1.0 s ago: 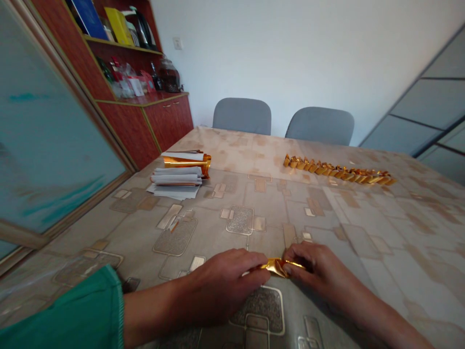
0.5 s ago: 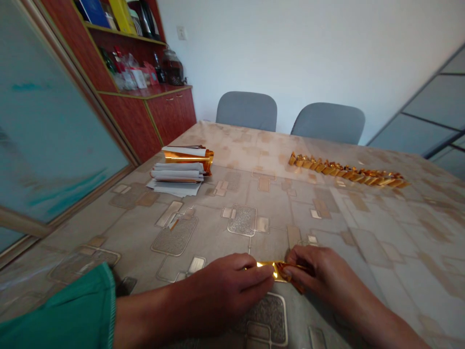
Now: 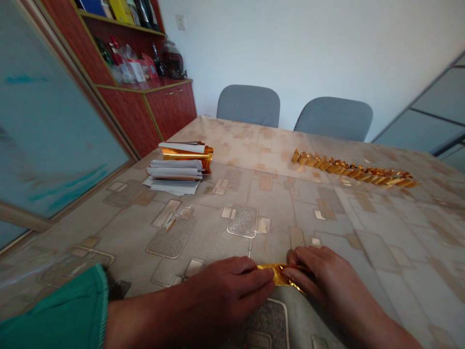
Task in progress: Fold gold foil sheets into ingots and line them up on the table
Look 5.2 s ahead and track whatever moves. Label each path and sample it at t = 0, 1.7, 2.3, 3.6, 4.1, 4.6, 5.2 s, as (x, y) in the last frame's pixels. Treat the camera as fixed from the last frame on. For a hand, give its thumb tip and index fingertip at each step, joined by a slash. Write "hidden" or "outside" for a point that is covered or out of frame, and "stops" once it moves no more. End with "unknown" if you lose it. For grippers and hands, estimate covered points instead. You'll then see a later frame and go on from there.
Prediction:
gold foil sheet: (278, 274) (278, 271) (279, 270) (276, 271) (273, 270) (272, 267) (280, 260)
left hand: (256, 301)/(276, 293) (256, 307)/(286, 285) (255, 296)/(282, 286) (270, 289)/(265, 282) (268, 274)/(264, 267) (259, 272)/(263, 267) (274, 265)/(267, 272)
right hand: (284, 270)/(292, 278) (283, 264)/(287, 274) (281, 272)/(288, 272) (288, 263)/(285, 265) (283, 263)/(288, 272) (275, 264)/(282, 271) (286, 259)/(287, 266)

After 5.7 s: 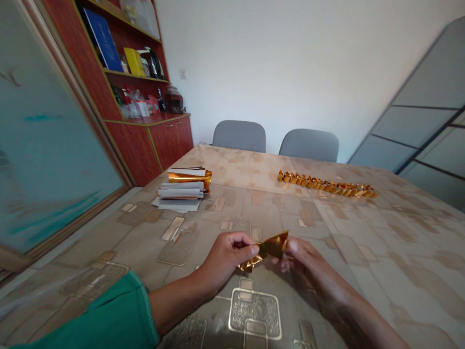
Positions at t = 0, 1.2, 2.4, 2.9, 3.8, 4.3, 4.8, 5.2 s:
gold foil sheet: (266, 250) (269, 253) (258, 247) (257, 250) (254, 247) (256, 242) (258, 241) (260, 245)
left hand: (264, 248)/(255, 256) (258, 260)/(257, 256) (258, 241)/(252, 240) (258, 242)/(253, 238) (258, 244)/(254, 235) (263, 250)/(260, 243) (260, 243)/(262, 242) (266, 251)/(267, 252)
right hand: (287, 243)/(275, 254) (273, 259)/(270, 254) (280, 260)/(265, 256) (271, 266)/(260, 261) (267, 264)/(256, 261) (266, 253)/(270, 264) unknown

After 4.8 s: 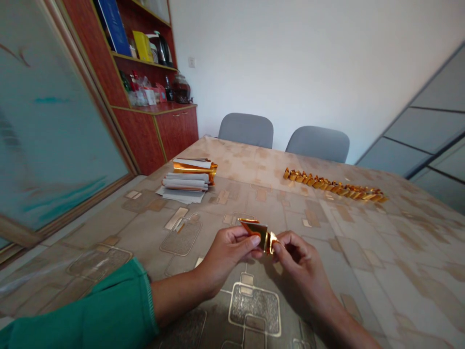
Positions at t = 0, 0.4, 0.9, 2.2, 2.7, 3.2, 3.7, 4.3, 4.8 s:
gold foil sheet: (262, 238) (264, 242) (261, 241) (259, 241) (259, 240) (259, 240) (261, 239) (262, 243) (270, 254)
left hand: (265, 240)/(266, 239) (270, 248)/(271, 250) (272, 249)/(268, 249) (265, 240)/(261, 241) (264, 240)/(260, 243) (264, 240)/(259, 242) (266, 242)/(263, 241) (266, 245)/(258, 228) (266, 243)/(262, 232)

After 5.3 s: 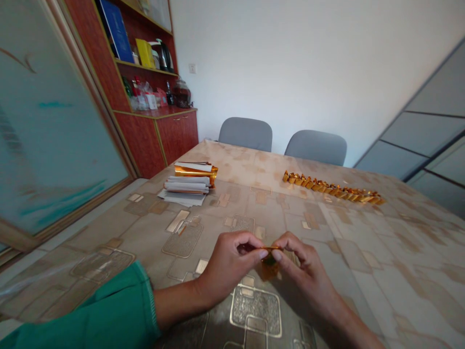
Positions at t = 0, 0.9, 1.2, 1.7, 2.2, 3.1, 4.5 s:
gold foil sheet: (270, 258) (263, 254) (263, 260) (262, 256) (265, 247) (266, 252) (267, 246)
left hand: (268, 252)/(265, 257) (259, 239)/(251, 236) (262, 246)/(259, 243) (264, 242)/(250, 239) (268, 245)/(257, 246) (273, 250)/(260, 252) (269, 247)/(260, 245)
right hand: (273, 250)/(274, 263) (271, 265)/(255, 248) (267, 267)/(258, 258) (266, 273)/(257, 265) (269, 250)/(276, 261) (265, 254)/(272, 265) (263, 254)/(268, 262)

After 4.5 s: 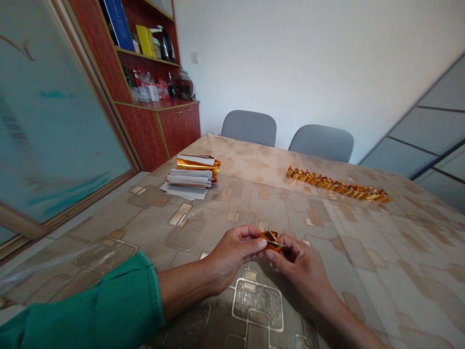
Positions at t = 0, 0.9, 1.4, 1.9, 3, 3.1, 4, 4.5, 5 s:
gold foil sheet: (270, 241) (262, 230) (269, 232) (269, 236) (265, 238) (265, 236) (268, 238) (269, 241) (268, 247)
left hand: (273, 243)/(263, 240) (260, 231)/(254, 231) (268, 239)/(259, 234) (272, 241)/(257, 241) (264, 241)/(257, 237) (262, 240)/(258, 237) (270, 243)/(257, 238) (272, 246)/(261, 239) (269, 252)/(261, 243)
right hand: (266, 249)/(271, 257) (279, 240)/(280, 250) (272, 245)/(273, 250) unknown

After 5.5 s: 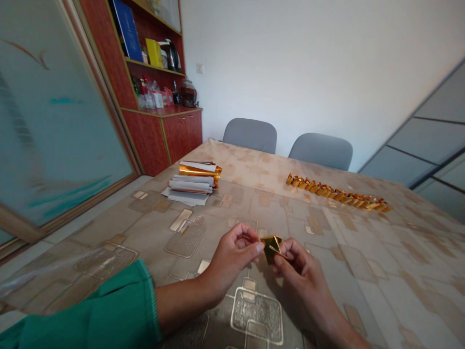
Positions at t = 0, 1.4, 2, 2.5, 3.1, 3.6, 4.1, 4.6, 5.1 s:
gold foil sheet: (272, 248) (279, 265) (280, 270) (285, 273) (279, 274) (275, 270) (278, 271) (275, 269) (272, 270)
left hand: (268, 246)/(257, 241) (276, 258)/(264, 259) (279, 266)/(266, 265) (278, 267)/(269, 267) (274, 263)/(261, 260) (272, 266)/(275, 250) (275, 267)/(281, 253) (274, 262)/(279, 252) (276, 267)/(274, 257)
right hand: (273, 253)/(279, 261) (287, 252)/(276, 268) (282, 255)/(277, 274) (288, 260)/(291, 277) (291, 257)/(284, 281) (284, 255)/(281, 270) (285, 255)/(297, 289) (282, 257)/(288, 285) (277, 257)/(292, 290)

